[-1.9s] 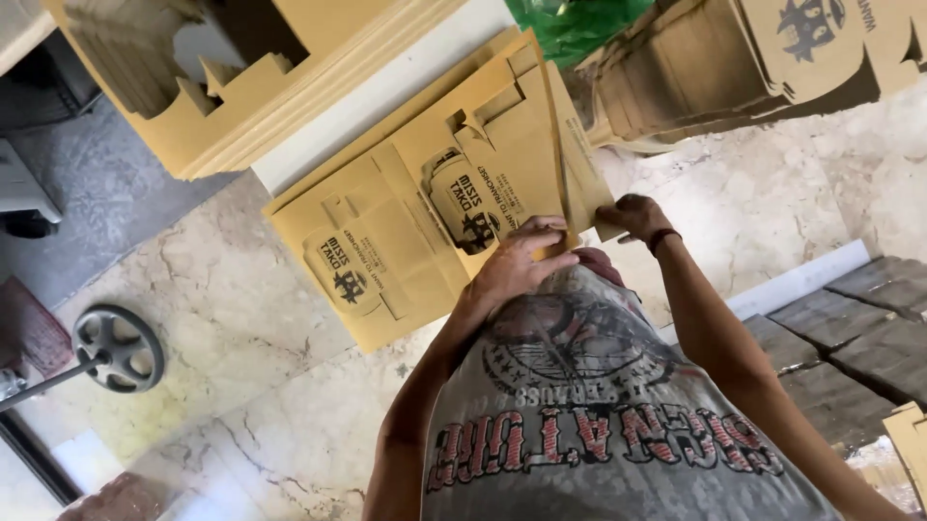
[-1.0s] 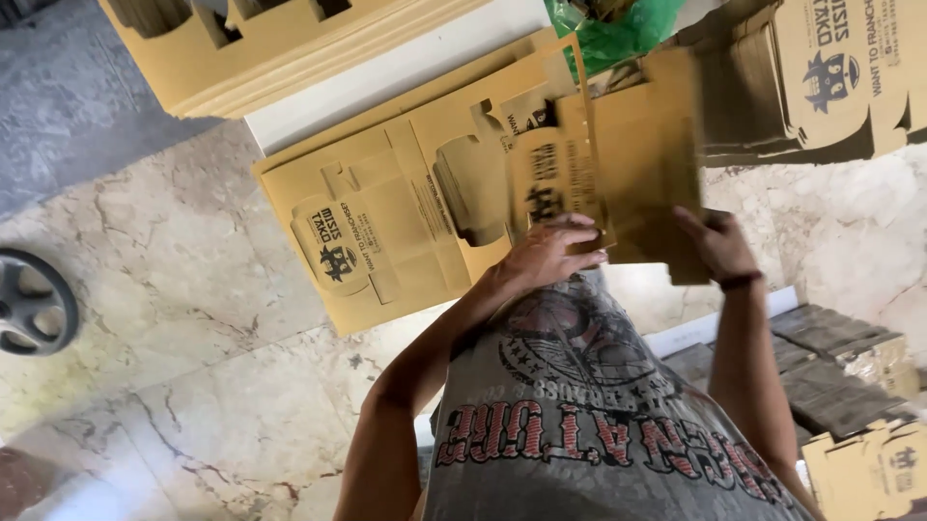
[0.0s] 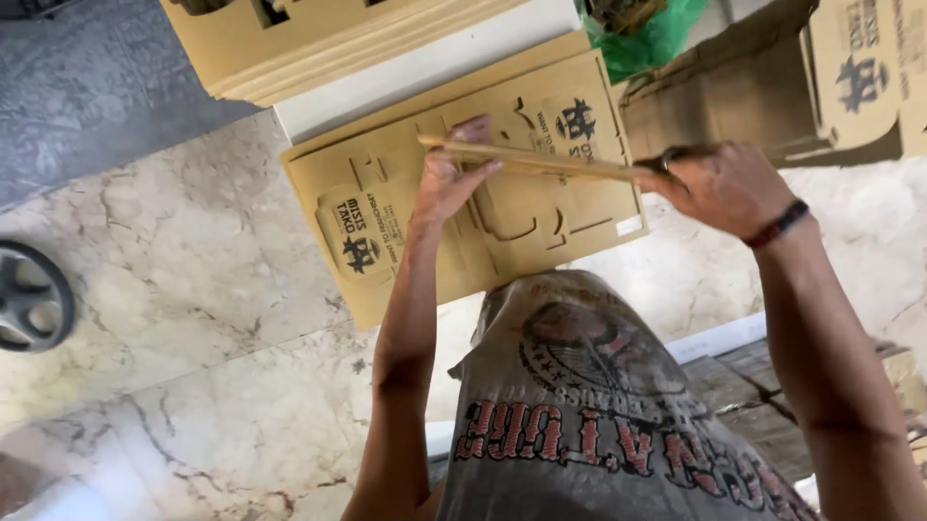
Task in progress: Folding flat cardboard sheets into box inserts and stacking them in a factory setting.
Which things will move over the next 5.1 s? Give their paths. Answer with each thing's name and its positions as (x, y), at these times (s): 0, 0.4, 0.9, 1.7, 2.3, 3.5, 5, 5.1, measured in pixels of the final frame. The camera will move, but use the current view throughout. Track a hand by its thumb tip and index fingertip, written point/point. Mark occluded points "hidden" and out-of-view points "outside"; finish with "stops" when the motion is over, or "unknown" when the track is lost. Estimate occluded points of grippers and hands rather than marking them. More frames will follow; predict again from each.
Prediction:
bunch of printed cardboard box blanks: (536, 161) (598, 165) (590, 134) outside (901, 55) (920, 40) hidden hidden
left hand: (501, 164)/(492, 135) (510, 181)/(507, 160) (511, 137)/(495, 135) outside outside outside (418, 399)/(390, 387) (403, 394)/(376, 380)
right hand: (649, 188)/(670, 181) (679, 188)/(701, 152) (662, 158)/(666, 157) outside/(903, 162) (847, 164)/(875, 156) (840, 161)/(870, 157) outside outside

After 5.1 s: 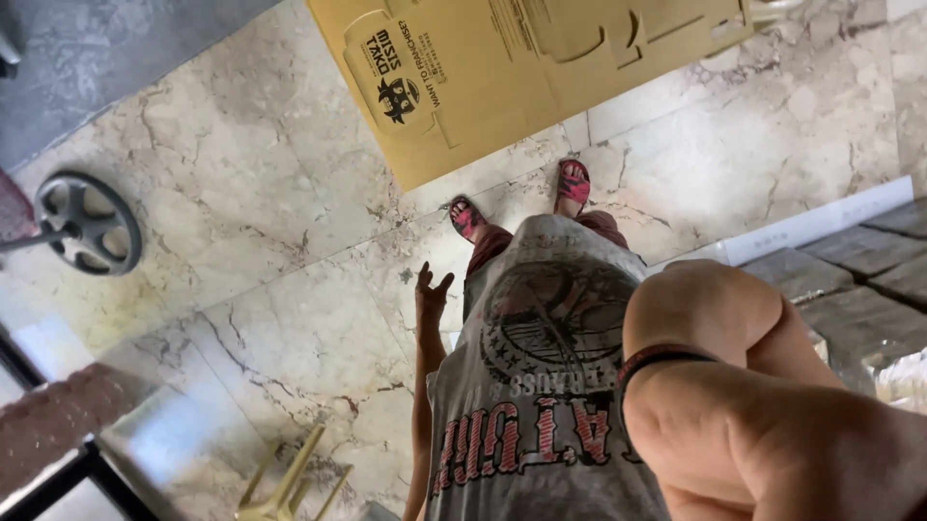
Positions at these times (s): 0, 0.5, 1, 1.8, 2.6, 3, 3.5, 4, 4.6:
bunch of die-cut cardboard sheet frames: (524, 32) (524, 32) (524, 32) (524, 32) (524, 32) (524, 32) (546, 25) (548, 27) (529, 59)
bunch of printed cardboard box blanks: (437, 61) (437, 61) (437, 61) (437, 61) (437, 61) (437, 61) (452, 77) (452, 73) (455, 85)
left hand: (456, 278)/(426, 268) (389, 273)/(368, 262) (401, 191)/(390, 187) (411, 174)/(395, 168) (399, 161)/(373, 147) (453, 129)/(431, 83) (555, 101)/(520, 40) (547, 106)/(517, 41) (488, 135)/(513, 78)
right hand: (602, 430)/(571, 399) (334, 504)/(305, 468) (546, 97)/(555, 103) (619, 121)/(609, 126) (702, 50)/(684, 45) (610, 105)/(595, 129) (577, 81)/(579, 98) (592, 83)/(591, 123) (513, 142)/(515, 166)

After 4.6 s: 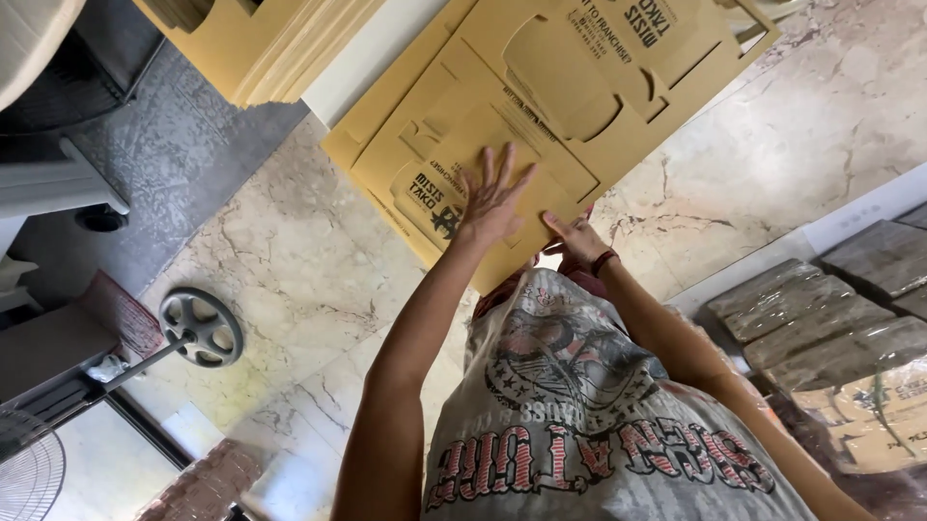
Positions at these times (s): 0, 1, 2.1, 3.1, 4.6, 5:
bunch of die-cut cardboard sheet frames: (543, 130) (535, 116) (540, 105) (545, 102) (545, 77) (553, 37)
bunch of printed cardboard box blanks: (478, 177) (473, 170) (478, 166) (479, 162) (470, 157) (470, 157)
left hand: (519, 217)/(532, 161) (549, 187)/(526, 121) (484, 210)/(525, 176) (475, 202)/(475, 170) (451, 235)/(439, 233) (353, 196)/(327, 185)
right hand: (545, 215)/(552, 229) (553, 197)/(564, 226) (506, 221)/(525, 216) (551, 242)/(560, 243) outside outside

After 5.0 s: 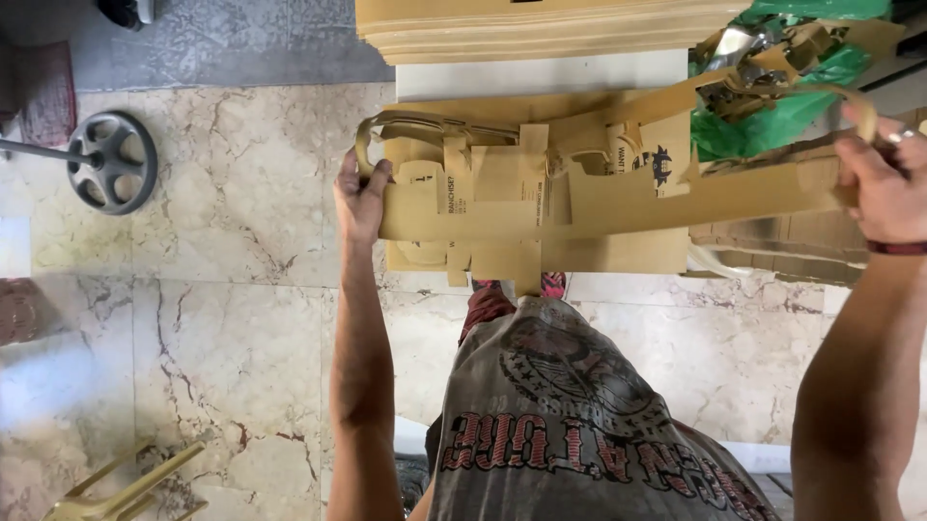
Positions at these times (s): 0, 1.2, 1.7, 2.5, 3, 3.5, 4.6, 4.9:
bunch of die-cut cardboard sheet frames: (579, 181) (537, 168) (576, 211) outside outside outside outside outside
bunch of printed cardboard box blanks: (475, 203) (475, 203) (475, 203) (475, 203) (475, 203) (475, 203) (473, 226) (466, 214)
left hand: (385, 165)/(374, 143) (403, 168)/(397, 152) (411, 206)/(393, 165) outside outside (389, 33)/outside (423, 239)/(388, 217) (417, 246)/(397, 216)
right hand: (842, 141)/(843, 113) (663, 164)/(662, 154) (802, 236)/(806, 240) unknown

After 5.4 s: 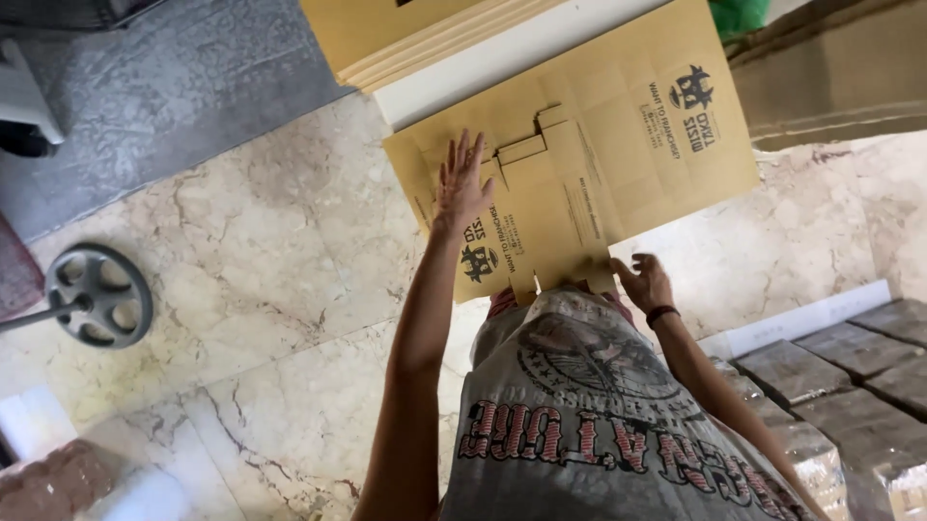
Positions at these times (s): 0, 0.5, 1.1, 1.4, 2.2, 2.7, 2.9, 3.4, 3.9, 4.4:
bunch of printed cardboard box blanks: (533, 210) (542, 214) (539, 218) (539, 216) (535, 223) (872, 53) outside outside outside outside
left hand: (493, 180)/(483, 132) (494, 186)/(492, 151) (499, 184)/(497, 176) (497, 192)/(493, 184) (478, 190)/(481, 168) outside outside outside outside (664, 89)/(657, 37)
right hand: (607, 257)/(632, 255) (607, 264)/(621, 259) (585, 264)/(608, 253) (581, 274)/(606, 247) (623, 233)/(626, 220) outside outside outside outside outside

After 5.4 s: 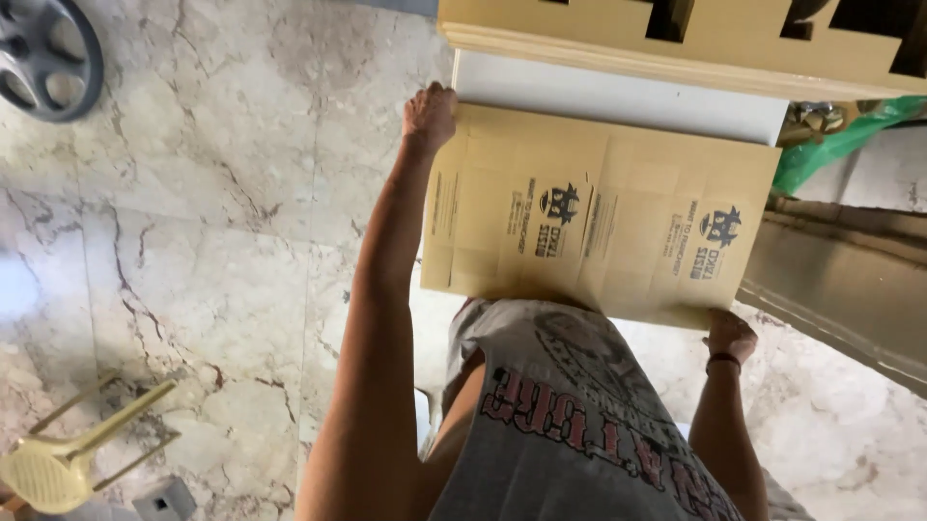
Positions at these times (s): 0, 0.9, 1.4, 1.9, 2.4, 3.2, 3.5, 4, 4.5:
stack of flat printed cardboard sheets: (597, 214) (601, 220) (603, 221) (610, 216) (597, 216) (624, 238) (640, 245) (634, 238) (625, 247)
left hand: (443, 113)/(452, 105) (442, 105)/(453, 102) (453, 113)/(456, 104) (453, 152)/(446, 158) (430, 215)/(436, 220) (456, 274)/(448, 264) (461, 286)/(457, 275) (450, 282)/(444, 270) (449, 286)/(408, 257)
right hand: (711, 320)/(708, 320) (719, 326)/(707, 328) (721, 319)/(709, 327) (716, 304)/(721, 309) (712, 303)/(716, 307) (713, 310)/(722, 313) (721, 312)/(728, 318) (713, 341)/(701, 355) (618, 310)/(584, 321)

